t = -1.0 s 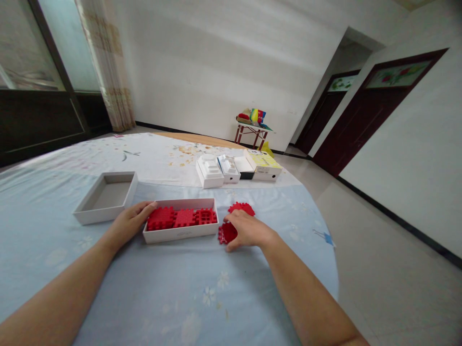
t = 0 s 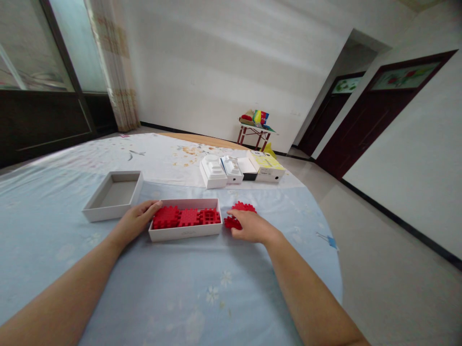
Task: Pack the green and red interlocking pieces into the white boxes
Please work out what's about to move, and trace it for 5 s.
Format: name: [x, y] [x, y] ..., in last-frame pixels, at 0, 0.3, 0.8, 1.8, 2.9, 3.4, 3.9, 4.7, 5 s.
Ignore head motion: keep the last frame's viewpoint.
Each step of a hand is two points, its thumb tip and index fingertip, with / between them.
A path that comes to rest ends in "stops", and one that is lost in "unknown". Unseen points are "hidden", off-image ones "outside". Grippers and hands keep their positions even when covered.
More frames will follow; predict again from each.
stack of red interlocking pieces: [232, 221] [233, 212] [233, 214] [207, 205] stops
red interlocking gear pieces: [244, 208] [244, 208] [244, 208] [244, 208] [244, 208] [239, 208] [236, 206] [231, 211] [230, 206]
right hand: [233, 231]/[226, 216] [234, 215]/[230, 205] [234, 211]/[231, 208] [209, 206]/[201, 198] [255, 211]/[254, 202] [237, 216]/[237, 199] [234, 215]/[238, 207] [232, 216]/[234, 218] [235, 210]/[234, 211]

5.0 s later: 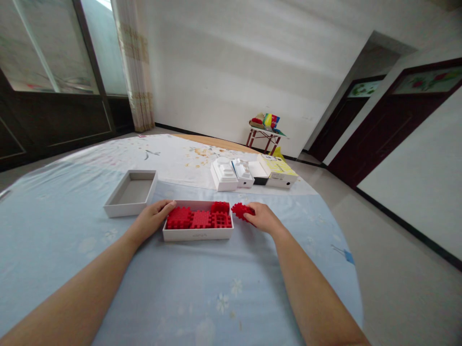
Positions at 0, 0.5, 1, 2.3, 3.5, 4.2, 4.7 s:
red interlocking gear pieces: [242, 210] [207, 200] [202, 205] stops
left hand: [177, 204]/[180, 207] [176, 205]/[180, 208] [177, 207]/[180, 208] [178, 206]/[180, 207] [208, 207]/[208, 208] [204, 220]/[205, 215] [202, 219]/[203, 216]
right hand: [246, 214]/[245, 216] [211, 205]/[207, 202] [206, 209]/[205, 196] [243, 202]/[240, 199] [252, 225]/[252, 212] [252, 228]/[249, 213] [256, 224]/[251, 209]

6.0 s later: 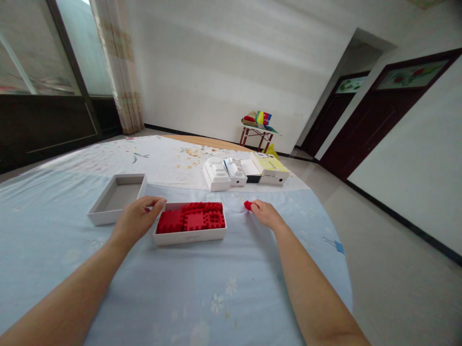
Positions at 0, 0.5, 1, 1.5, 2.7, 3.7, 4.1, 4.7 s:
white box lid: [118, 198] [118, 198] [118, 198] [118, 198] [118, 198] [118, 198] [122, 194] [162, 207]
red interlocking gear piece: [248, 206] [253, 206] [255, 206] [180, 193] [174, 208] [189, 208] stops
left hand: [166, 203]/[166, 204] [160, 205]/[160, 208] [161, 208]/[163, 211] [161, 208]/[167, 210] [161, 207]/[166, 211] [152, 198]/[154, 195] [140, 202]/[120, 203] [152, 210]/[142, 194]
right hand: [252, 206]/[251, 211] [259, 203]/[254, 201] [258, 205]/[253, 201] [181, 192]/[175, 186] [180, 208]/[174, 209] [244, 206]/[239, 209] [241, 210]/[237, 210] [241, 211]/[236, 209]

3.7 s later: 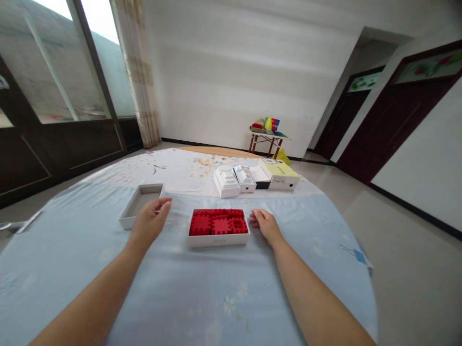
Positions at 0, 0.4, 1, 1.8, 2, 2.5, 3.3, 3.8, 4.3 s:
white box lid: [142, 203] [146, 202] [179, 212] [177, 179] [211, 176] [232, 208] [221, 216] stops
left hand: [171, 204]/[172, 201] [160, 208]/[144, 209] [171, 215]/[162, 201] [160, 185]/[153, 178] [194, 195]/[187, 174] [212, 223]/[209, 195] [199, 234]/[193, 198] [199, 236]/[197, 201] [199, 237]/[200, 207]
right hand: [254, 211]/[250, 214] [251, 215]/[247, 215] [251, 216]/[247, 215] [253, 209]/[249, 208] [260, 196]/[252, 197] [262, 204]/[253, 191] [245, 234]/[246, 198] [246, 237]/[246, 199] [246, 239]/[245, 200]

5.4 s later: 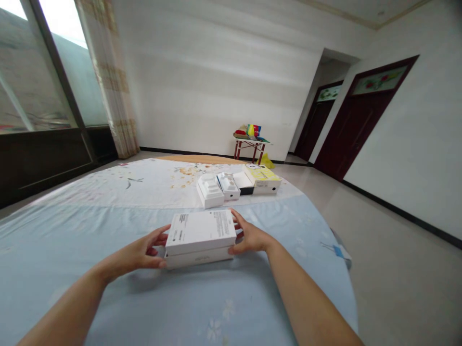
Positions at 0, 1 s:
white box base: [200, 257] [298, 208]
white box lid: [201, 233] [301, 199]
left hand: [164, 259]/[173, 226] [181, 242]/[179, 232]
right hand: [232, 256]/[232, 208] [309, 214]/[330, 202]

